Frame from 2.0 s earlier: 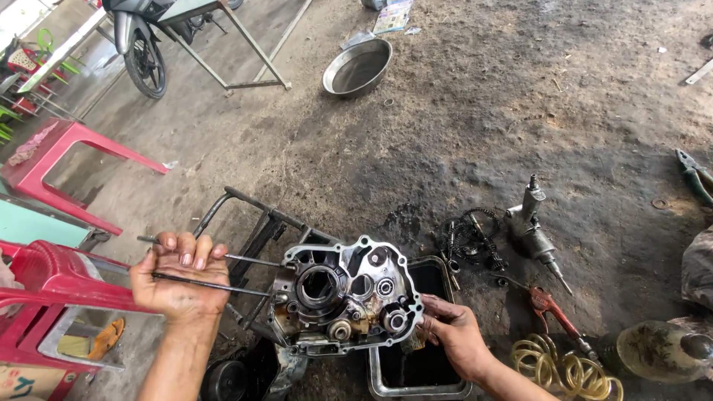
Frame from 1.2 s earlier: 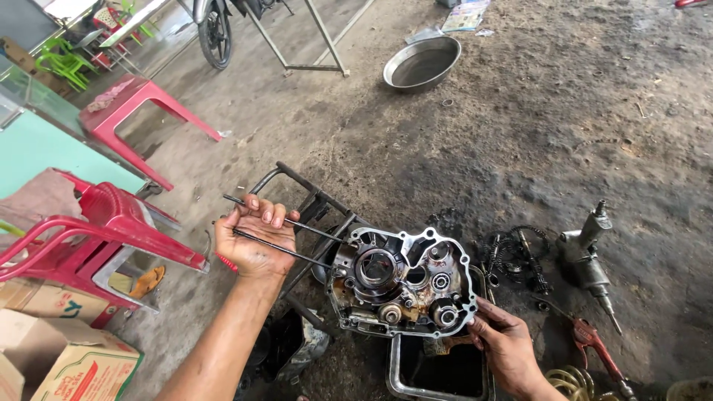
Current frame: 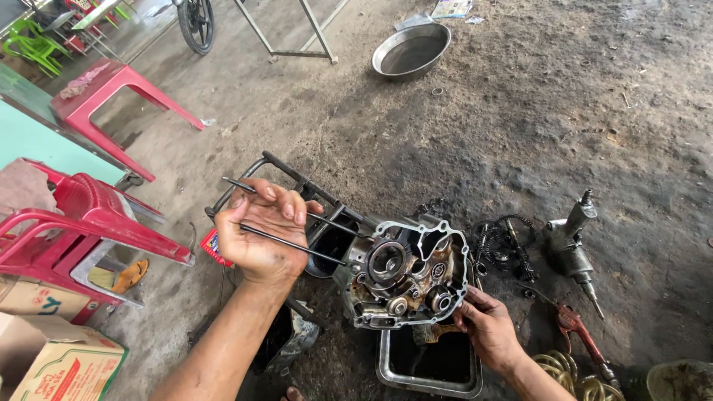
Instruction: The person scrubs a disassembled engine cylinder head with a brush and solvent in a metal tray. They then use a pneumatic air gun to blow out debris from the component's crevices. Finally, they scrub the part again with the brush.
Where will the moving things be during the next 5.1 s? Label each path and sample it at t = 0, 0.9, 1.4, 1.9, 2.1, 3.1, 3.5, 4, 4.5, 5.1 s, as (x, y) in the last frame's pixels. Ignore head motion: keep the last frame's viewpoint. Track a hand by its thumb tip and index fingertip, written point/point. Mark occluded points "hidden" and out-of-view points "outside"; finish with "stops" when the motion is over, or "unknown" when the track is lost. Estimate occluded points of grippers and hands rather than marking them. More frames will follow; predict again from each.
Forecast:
crankcase half with long studs: (407, 274) (180, 313) outside stops
oily metal engine cover: hidden (311, 316) (311, 316) (311, 316) (311, 316) (309, 323) (316, 354) (361, 345) (381, 345) (429, 309)
engine case with crankshaft: hidden (241, 334) (241, 334) (241, 334) (241, 334) (240, 330) (243, 330) (236, 330) (226, 348) (255, 332)
left hand: (237, 201)/(268, 197) outside (190, 373)/(186, 383) outside outside/(220, 387) (230, 313)/(211, 298) (232, 313)/(214, 299) (234, 314)/(214, 297) (263, 320)/(259, 307) (298, 319)/(287, 297)
right hand: (459, 303)/(452, 291) (370, 350)/(368, 337) (362, 345)/(355, 348) (323, 371)/(312, 377) (316, 372)/(308, 379) (305, 329)/(322, 326) (312, 361)/(331, 353) (384, 360)/(379, 352) (411, 342)/(397, 336) (462, 314)/(447, 304)

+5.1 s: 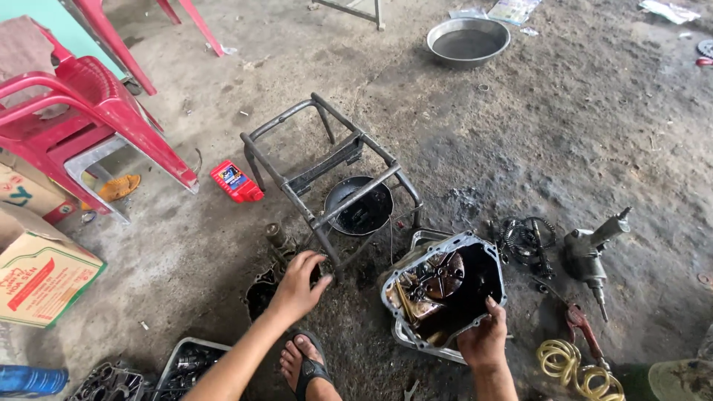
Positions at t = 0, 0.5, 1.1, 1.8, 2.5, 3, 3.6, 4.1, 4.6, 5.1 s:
oily metal engine cover: (443, 293) (407, 292) (378, 278) (378, 277) (382, 292) (379, 288) (376, 299) (382, 293) (380, 287) (373, 286)
engine case with crankshaft: (271, 286) (286, 278) stops
wooden-handled brush: (463, 306) (463, 306) (463, 306) (465, 283) (428, 258) (425, 257) (423, 257) (433, 254) stops
left hand: (327, 280)/(318, 257) (389, 237)/(407, 266) (367, 235)/(393, 252) (366, 230)/(394, 247) (376, 235)/(402, 255) (376, 234)/(397, 258) (373, 247)/(390, 262) (381, 241)/(399, 258) (381, 237)/(403, 259) (373, 241)/(388, 261)
right hand: (488, 300)/(471, 289) (461, 288)/(442, 281) (454, 296)/(446, 299) (462, 277)/(466, 278) (418, 258)/(416, 257) (411, 264)/(411, 257) (413, 253)/(414, 249) (421, 250)/(423, 243) (429, 256)/(430, 248) (417, 257)/(420, 248)

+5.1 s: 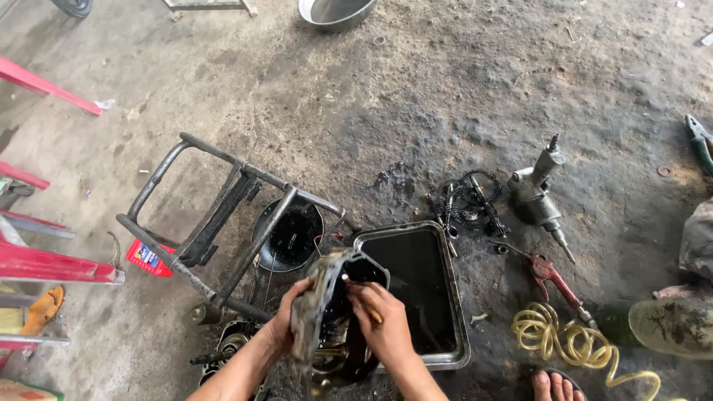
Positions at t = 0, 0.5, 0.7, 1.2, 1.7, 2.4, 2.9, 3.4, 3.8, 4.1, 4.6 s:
oily metal engine cover: (333, 319) (327, 317) (330, 319) (328, 314) (334, 302) (336, 320) (331, 319) (329, 323) (327, 318) (329, 319) (333, 325)
wooden-handled brush: (363, 301) (356, 306) (354, 308) (347, 316) (420, 288) (359, 285) (351, 287) (355, 298) (352, 302) (347, 318) (365, 306)
left hand: (308, 282)/(334, 295) (299, 276)/(330, 292) (301, 285)/(329, 299) (301, 279)/(335, 291) (292, 282)/(330, 288) (300, 292)/(338, 298) (295, 290)/(325, 288) (297, 291)/(318, 295) (294, 291)/(316, 290) (297, 289)/(326, 291) (300, 290)/(329, 310)
right hand: (348, 302)/(347, 291) (341, 306)/(341, 300) (341, 306)/(340, 303) (343, 304)/(343, 298) (428, 281)/(424, 281) (366, 318)/(350, 306) (357, 317)/(341, 308) (357, 319)/(344, 311) (355, 321)/(341, 310) (352, 327)/(342, 318) (368, 307)/(358, 302)

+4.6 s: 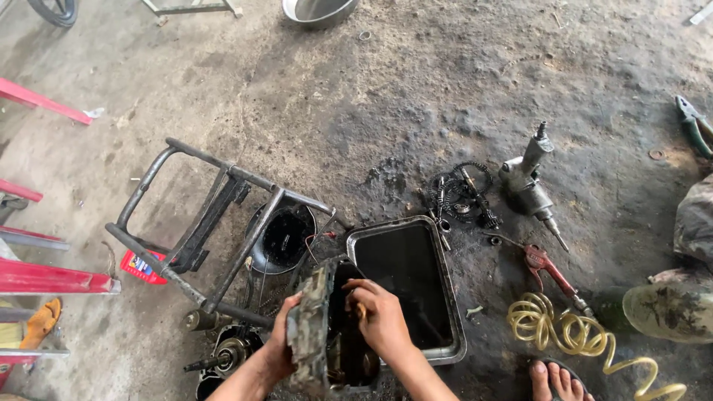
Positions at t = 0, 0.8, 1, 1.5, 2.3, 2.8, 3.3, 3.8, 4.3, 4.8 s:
oily metal engine cover: (330, 325) (335, 317) (336, 318) (326, 316) (311, 300) (310, 301) (317, 300) (315, 299) (320, 287) (344, 322)
wooden-handled brush: (359, 305) (392, 282) (361, 287) (353, 288) (355, 310) (361, 309) (354, 312) (359, 308) (382, 305) (411, 283)
left hand: (295, 293)/(326, 311) (302, 295)/(332, 307) (305, 292)/(336, 301) (295, 289)/(330, 299) (287, 286)/(317, 287) (282, 284)/(306, 279) (279, 283)/(311, 273) (278, 282)/(305, 270) (275, 288)/(303, 272) (287, 281)/(331, 295)
right hand: (362, 306)/(351, 301) (390, 290)/(382, 281) (367, 310)/(350, 298) (352, 324)/(342, 312) (350, 321)/(341, 312) (353, 316)/(348, 308) (347, 321)/(344, 312) (351, 317)/(350, 313) (386, 288)/(366, 300) (399, 274)/(385, 276)

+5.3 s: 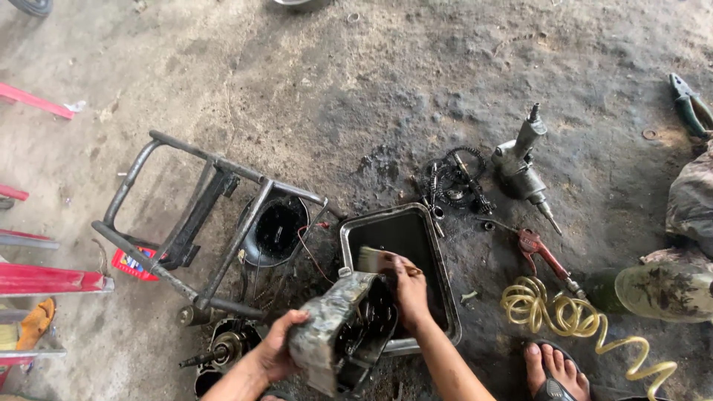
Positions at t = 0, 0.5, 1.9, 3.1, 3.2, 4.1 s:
oily metal engine cover: (343, 332) (346, 291) (343, 296) (340, 298) (340, 296) (345, 290)
wooden-handled brush: (384, 263) (403, 272) (389, 281) (374, 285) (371, 289) (394, 288)
left hand: (303, 311)/(329, 320) (313, 267)/(343, 285) (323, 275)/(342, 281) (314, 275)/(335, 283) (315, 276)/(335, 285) (320, 277)/(336, 267)
right hand: (398, 257)/(385, 255) (402, 279)/(398, 267) (382, 292)/(380, 279) (366, 289)/(364, 284) (364, 290)/(362, 283) (380, 286)/(378, 282)

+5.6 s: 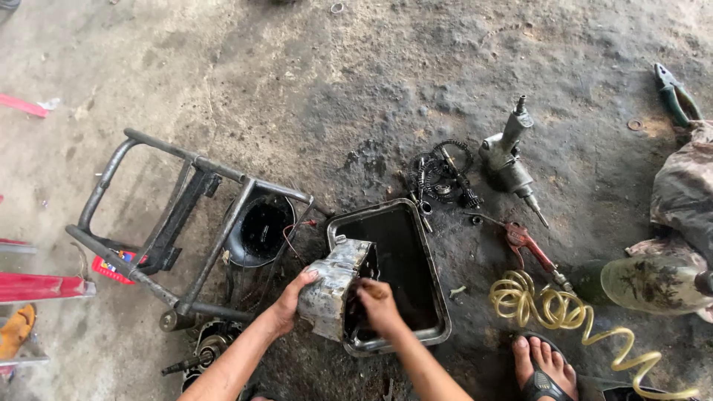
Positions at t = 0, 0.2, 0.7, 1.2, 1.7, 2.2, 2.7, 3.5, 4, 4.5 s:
wooden-handled brush: (369, 287) (379, 286) (387, 285) (381, 281) (376, 284) (367, 287) (365, 280) (351, 299) (375, 285) (409, 279)
left hand: (314, 273)/(329, 267) (310, 272)/(329, 274) (317, 276)/(327, 263) (308, 266)/(331, 275) (303, 263)/(329, 287) (306, 266)/(328, 283) (305, 265)/(328, 285) (309, 267)/(332, 286) (308, 272)/(329, 290) (303, 292)/(318, 272)
right hand: (360, 290)/(360, 283) (375, 284)/(374, 277) (376, 282)/(374, 279) (382, 280)/(377, 273) (368, 283)/(367, 269) (359, 292)/(352, 283) (356, 284)/(355, 279) (342, 305)/(342, 287) (365, 283)/(364, 276) (400, 272)/(401, 266)

